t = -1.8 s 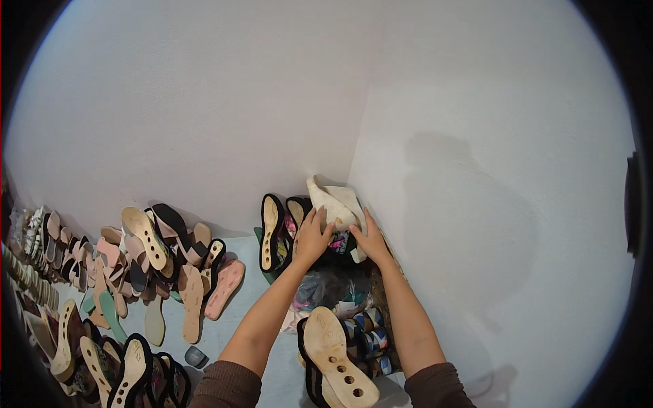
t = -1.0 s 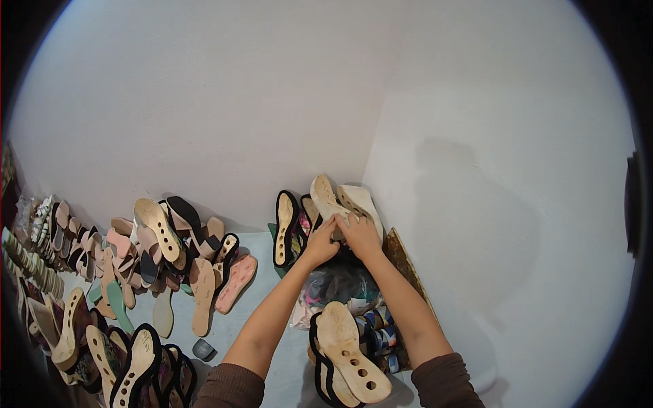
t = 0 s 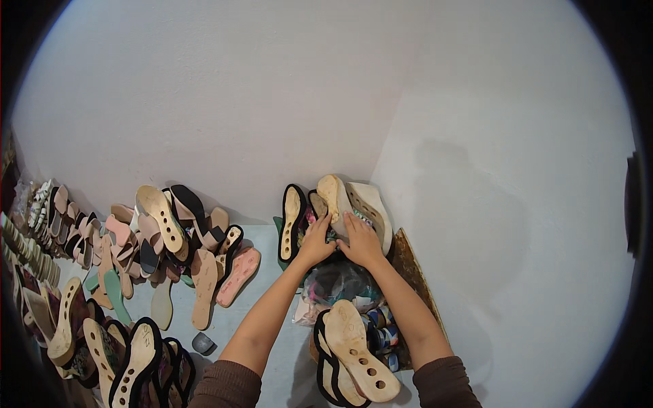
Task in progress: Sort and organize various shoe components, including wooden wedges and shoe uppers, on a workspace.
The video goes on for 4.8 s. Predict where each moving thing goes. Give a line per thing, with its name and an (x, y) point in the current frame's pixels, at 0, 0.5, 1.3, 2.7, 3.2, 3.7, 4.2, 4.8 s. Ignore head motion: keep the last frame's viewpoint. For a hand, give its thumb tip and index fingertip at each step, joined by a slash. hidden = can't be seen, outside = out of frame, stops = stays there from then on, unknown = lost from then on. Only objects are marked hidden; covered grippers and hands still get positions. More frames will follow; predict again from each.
black-edged floral wedge sandal: (230, 248) (230, 248) (230, 248) (249, 271) (248, 285) (237, 310) (262, 223) (303, 207)
pink insole: (239, 276) (235, 276) (229, 276) (236, 337) (236, 337) (236, 337) (236, 337) (239, 302)
left hand: (334, 243)/(327, 213) (290, 232)/(286, 219) (229, 302)/(206, 288) (229, 296)/(228, 294) (232, 310)/(226, 306) (208, 301)/(205, 288) (232, 299)/(225, 283) (251, 294)/(249, 283)
right hand: (340, 240)/(350, 211) (349, 229)/(361, 212) (245, 283)/(249, 278) (245, 301)/(251, 290) (255, 301)/(257, 286) (249, 322)/(254, 295) (269, 237)/(271, 231) (299, 218)/(300, 213)

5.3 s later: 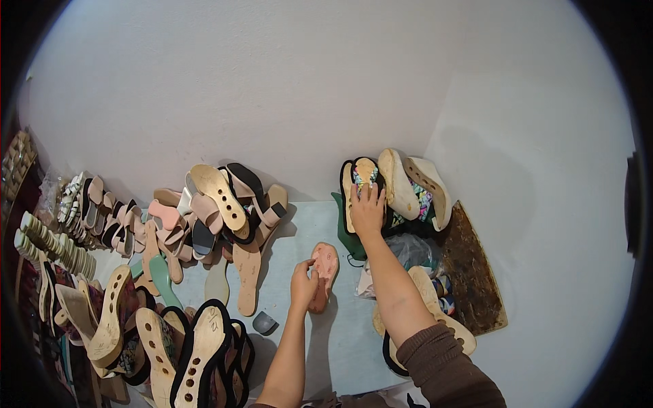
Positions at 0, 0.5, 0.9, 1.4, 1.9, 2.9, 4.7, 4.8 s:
pink insole: (322, 275) (322, 273) (300, 262) (273, 264) stops
stack of black-edged wedge sandals: (206, 359) (206, 359) (206, 359) (206, 359) (206, 359) (213, 353) (316, 349) (334, 345)
left hand: (315, 271)/(313, 261) (306, 287)/(300, 275) (278, 312)/(266, 297) (289, 338)/(279, 323) (271, 404)/(266, 395) (224, 377)/(225, 367) (293, 366)/(304, 356) (308, 365)/(316, 353)
right hand: (359, 201)/(359, 186) (319, 266)/(331, 252) (286, 284)/(299, 268) (289, 316)/(292, 315) (291, 355)/(286, 343) (263, 353)/(263, 338) (326, 358)/(320, 343) (343, 356)/(333, 341)

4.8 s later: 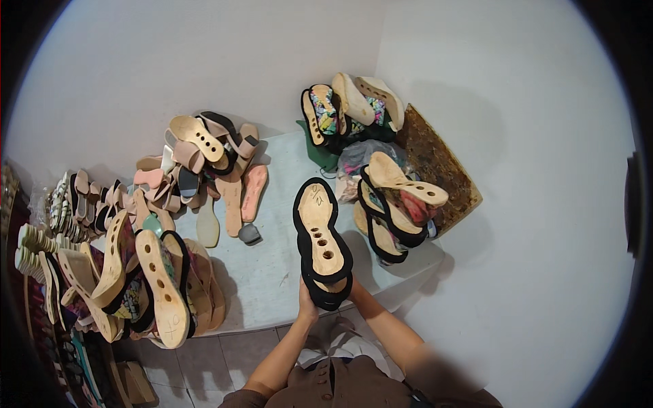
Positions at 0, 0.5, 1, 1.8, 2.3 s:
stack of black-edged wedge sandals: (321, 236) (351, 218) (357, 213) (366, 209) (368, 208)
left hand: (306, 278)/(311, 267) (323, 266)/(326, 257) (330, 263)/(329, 252) (335, 259)/(338, 248) (316, 266)/(313, 256)
right hand: (334, 255)/(323, 246) (354, 239)/(340, 234) (364, 240)/(350, 235) (373, 262)/(365, 256) (351, 294)/(347, 292)

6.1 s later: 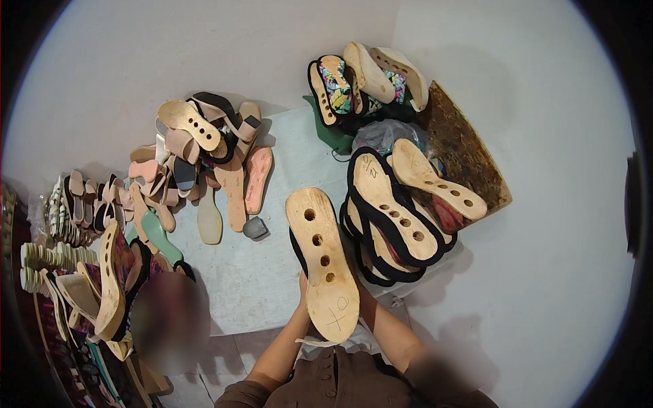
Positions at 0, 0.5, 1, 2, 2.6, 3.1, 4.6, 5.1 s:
stack of wooden wedge sandals with plain top: hidden (327, 262) (334, 255) (344, 248) (345, 247) (339, 254) stops
dark gray heel block: (255, 228) (255, 228) (255, 228) (255, 228) (255, 228) (255, 228) (249, 263) (330, 327)

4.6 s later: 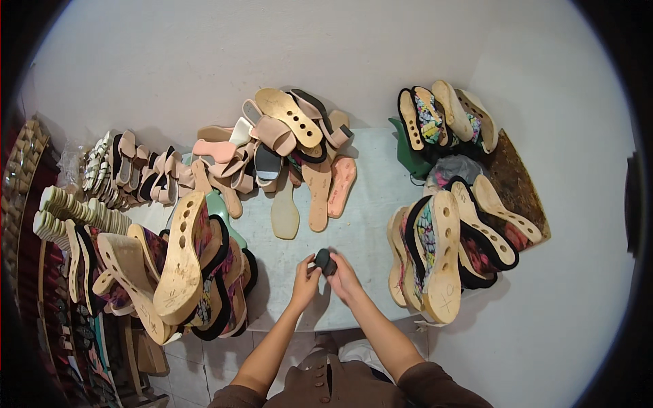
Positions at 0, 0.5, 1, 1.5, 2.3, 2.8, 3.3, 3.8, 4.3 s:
dark gray heel block: (325, 262) (391, 332) (479, 297) (491, 270) (491, 264) (495, 268) hidden hidden hidden
left hand: (318, 271)/(312, 256) (381, 344)/(383, 321) (462, 311)/(465, 291) (478, 292)/(477, 277) (479, 292)/(485, 269) (424, 335)/(430, 318) (296, 263)/(296, 251) (283, 199)/(280, 188) (291, 201)/(291, 194)
right hand: (331, 256)/(331, 247) (385, 335)/(389, 320) (479, 298)/(475, 293) (492, 270)/(491, 268) (480, 287)/(488, 269) (427, 336)/(424, 321) (304, 268)/(299, 256) (316, 146)/(330, 140) (304, 137)/(315, 130)

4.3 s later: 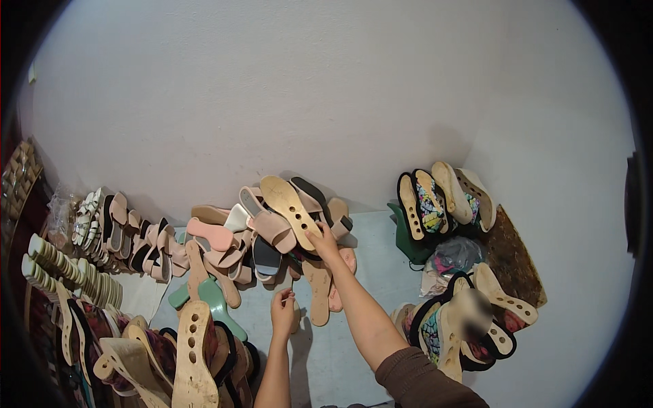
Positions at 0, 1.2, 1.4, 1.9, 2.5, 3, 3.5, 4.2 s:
pink insole: (346, 267) (346, 267) (346, 267) (346, 267) (346, 267) (346, 267) (335, 275) (347, 290)
wooden wedge sandal with floral strap: (291, 211) (467, 207) (483, 191) (471, 171) (466, 177) (466, 185) stops
left hand: (290, 298)/(289, 290) (442, 217)/(429, 202) (466, 209)/(456, 190) (456, 207)/(440, 196) (451, 207)/(435, 197) (363, 205)/(348, 195) (302, 298)/(295, 289) (319, 334)/(312, 316)
right hand: (302, 232)/(312, 223) (487, 218)/(482, 196) (486, 212)/(488, 194) (467, 196)/(474, 181) (468, 202)/(474, 179) (443, 174)/(442, 163) (324, 279)/(326, 270) (346, 300)/(350, 294)

